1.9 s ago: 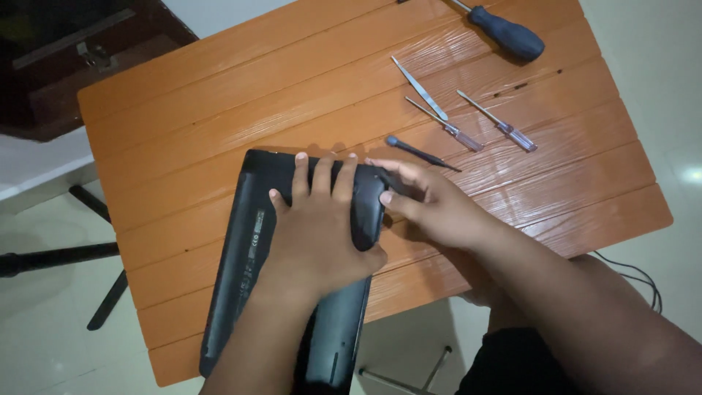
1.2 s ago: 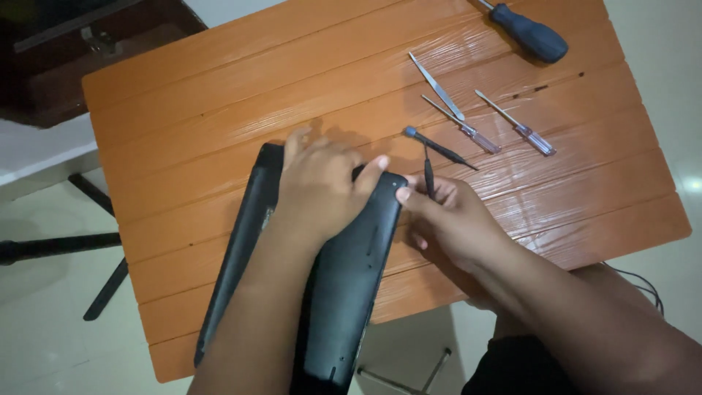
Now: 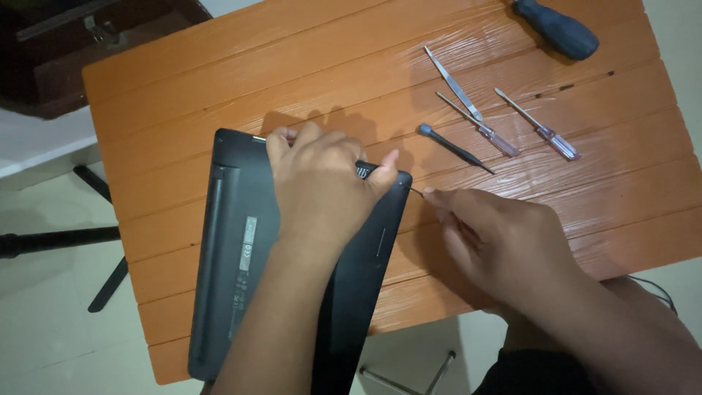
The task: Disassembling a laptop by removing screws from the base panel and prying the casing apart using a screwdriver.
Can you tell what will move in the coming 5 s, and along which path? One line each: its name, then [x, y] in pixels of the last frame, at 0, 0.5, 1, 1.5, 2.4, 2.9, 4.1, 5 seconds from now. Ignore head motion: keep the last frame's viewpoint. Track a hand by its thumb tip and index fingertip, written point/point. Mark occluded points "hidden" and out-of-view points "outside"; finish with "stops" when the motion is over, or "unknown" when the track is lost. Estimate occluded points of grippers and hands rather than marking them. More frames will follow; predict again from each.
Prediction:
black laptop: [291, 269] [290, 269] [287, 269] [288, 273] [276, 281] [266, 290] [251, 289] [249, 288]
black precision screwdriver with yellow cap: [448, 208] [441, 211] [438, 205] [441, 209] [456, 232] [445, 235] [427, 226] [434, 229]
left hand: [396, 151]/[355, 170] [396, 152]/[357, 169] [392, 149]/[353, 166] [400, 153]/[355, 172] [389, 161]/[355, 196] [383, 164]/[355, 192] [358, 145]/[333, 184] [357, 142]/[329, 189]
right hand: [455, 217]/[435, 197] [451, 227]/[426, 201] [438, 225]/[422, 198] [449, 212]/[425, 203] [463, 235]/[437, 218] [448, 235]/[424, 219] [404, 219]/[401, 196] [447, 244]/[422, 216]

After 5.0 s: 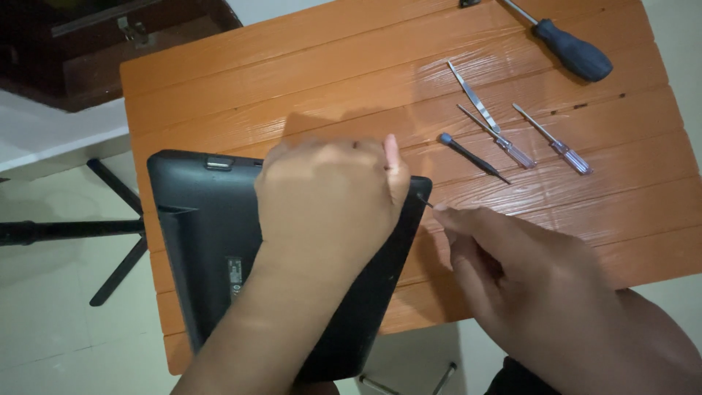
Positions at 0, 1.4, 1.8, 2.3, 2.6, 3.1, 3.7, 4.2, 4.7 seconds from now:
black laptop: [280, 274] [269, 284] [282, 267] [282, 263] [288, 259] [314, 252] [317, 242] [319, 244] [317, 250]
black precision screwdriver with yellow cap: [457, 227] [432, 203] [474, 188] [465, 186] [446, 209] [514, 153] [579, 98] [555, 95] [555, 95]
left hand: [389, 142]/[359, 186] [388, 140]/[363, 186] [390, 137]/[362, 184] [383, 132]/[356, 185] [388, 136]/[361, 184] [413, 139]/[382, 166] [424, 163]/[387, 181] [435, 157]/[405, 170] [382, 334]/[324, 242]
right hand: [470, 242]/[447, 214] [430, 209]/[429, 185] [475, 190]/[470, 171] [458, 192]/[456, 174] [417, 222]/[406, 219] [400, 214]/[385, 212] [561, 94]/[563, 84] [503, 123]/[510, 121] [506, 159]/[516, 152]

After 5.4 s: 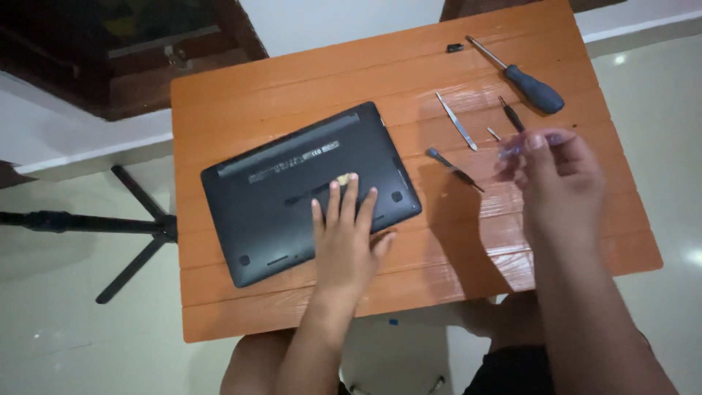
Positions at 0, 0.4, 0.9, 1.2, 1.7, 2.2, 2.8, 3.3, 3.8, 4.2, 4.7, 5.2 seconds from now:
thin screwdriver with clear purple handle: [524, 146] [482, 166] [456, 188] [445, 193] [429, 199] [424, 203] [431, 194] [442, 195] [443, 196] [442, 197] [518, 148] [520, 157]
left hand: [390, 233]/[374, 191] [399, 227]/[391, 192] [399, 222]/[398, 191] [399, 222]/[397, 193] [423, 211]/[426, 204] [424, 207]/[429, 200] [420, 216]/[417, 185] [403, 220]/[388, 161] [403, 222]/[389, 160] [404, 222]/[389, 160] [394, 221]/[411, 207] [394, 216]/[410, 208]
right hand: [534, 134]/[532, 143] [490, 155]/[479, 156] [463, 175]/[454, 182] [453, 182]/[445, 188] [424, 209]/[421, 194] [430, 204]/[417, 186] [424, 190]/[433, 192] [444, 194]/[435, 189] [428, 193]/[438, 190] [442, 205]/[424, 195] [539, 128]/[532, 132] [535, 130]/[526, 139]

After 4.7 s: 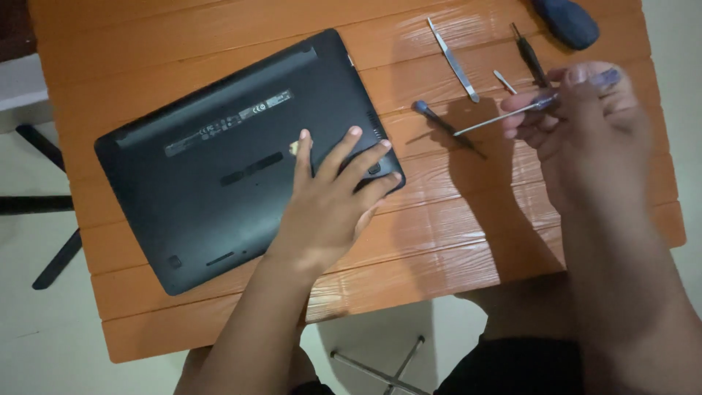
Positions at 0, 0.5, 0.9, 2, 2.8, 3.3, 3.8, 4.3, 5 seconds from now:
thin screwdriver with clear purple handle: [537, 103] [541, 116] [512, 172] [457, 150] [455, 182] [457, 144] [458, 143] [454, 150] [455, 195]
left hand: [371, 201]/[392, 184] [371, 197]/[391, 186] [366, 201]/[353, 171] [395, 183]/[384, 125] [399, 187]/[385, 120] [402, 189]/[387, 119] [404, 187]/[386, 119] [403, 188]/[387, 119] [388, 199]/[367, 117]
right hand: [573, 73]/[560, 80] [568, 76]/[553, 90] [511, 101]/[484, 133] [468, 138]/[467, 131] [463, 185]/[441, 176] [474, 125]/[469, 134] [472, 120]/[472, 133] [469, 134]/[469, 140] [463, 276]/[450, 203]

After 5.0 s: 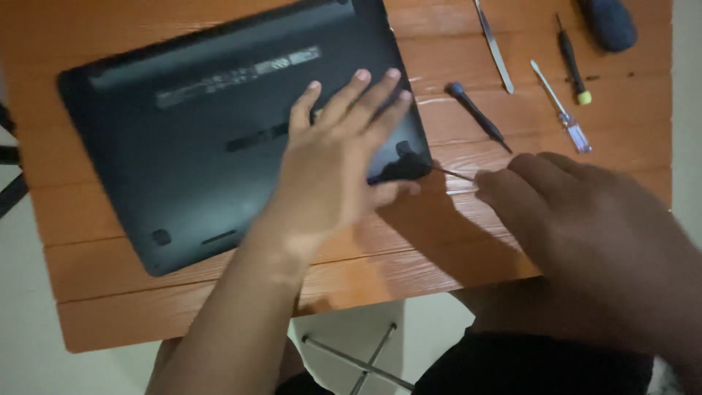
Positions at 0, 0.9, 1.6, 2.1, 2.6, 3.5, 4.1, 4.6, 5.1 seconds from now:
thin screwdriver with clear purple handle: [490, 184] [483, 164] [481, 159] [485, 161] [488, 161] [480, 155] [479, 161] [486, 165] [476, 176]
left hand: [408, 184]/[401, 89] [381, 181]/[370, 86] [387, 181]/[370, 86] [386, 181]/[368, 86] [387, 179]/[369, 85] [391, 180]/[371, 85] [406, 178]/[444, 139] [414, 161]/[433, 162] [409, 171]/[440, 174]
right hand: [487, 269]/[487, 193] [491, 173]/[479, 162] [504, 173]/[496, 164] [487, 161]/[484, 165] [484, 159]/[481, 157] [539, 145]/[499, 161] [498, 164]/[477, 167] [561, 176]/[521, 165] [527, 198]/[483, 169]

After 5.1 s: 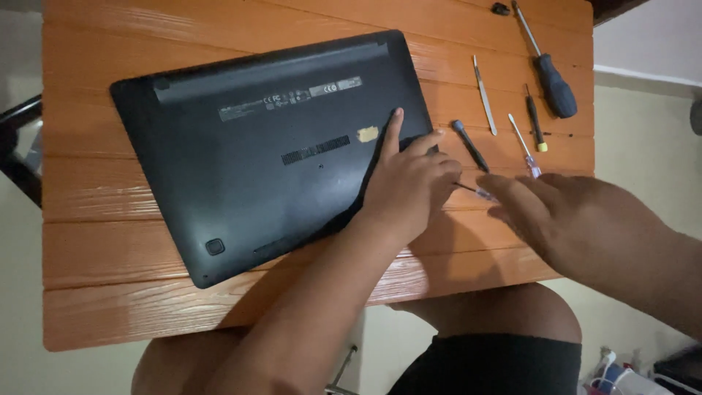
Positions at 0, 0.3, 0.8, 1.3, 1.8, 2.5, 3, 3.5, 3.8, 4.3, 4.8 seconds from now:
thin screwdriver with clear purple handle: [483, 194] [480, 191] [484, 175] [481, 180] [484, 194] [483, 195] [480, 193] [538, 235] [532, 239] [536, 237] [550, 236]
left hand: [423, 186]/[450, 191] [428, 189]/[443, 191] [419, 205]/[430, 122] [418, 203]/[430, 121] [421, 200]/[427, 122] [420, 198]/[428, 123] [417, 200]/[427, 123] [486, 201]/[492, 165] [544, 236]/[548, 222] [550, 237]/[558, 222] [554, 235]/[558, 220]
right hand: [523, 214]/[493, 188] [525, 215]/[502, 193] [534, 192]/[505, 173] [508, 186]/[495, 161] [522, 175]/[504, 190] [513, 182]/[497, 196] [519, 192]/[476, 188] [547, 220]/[533, 228] [529, 241]/[521, 247] [521, 243]/[515, 247] [525, 246]/[532, 246]

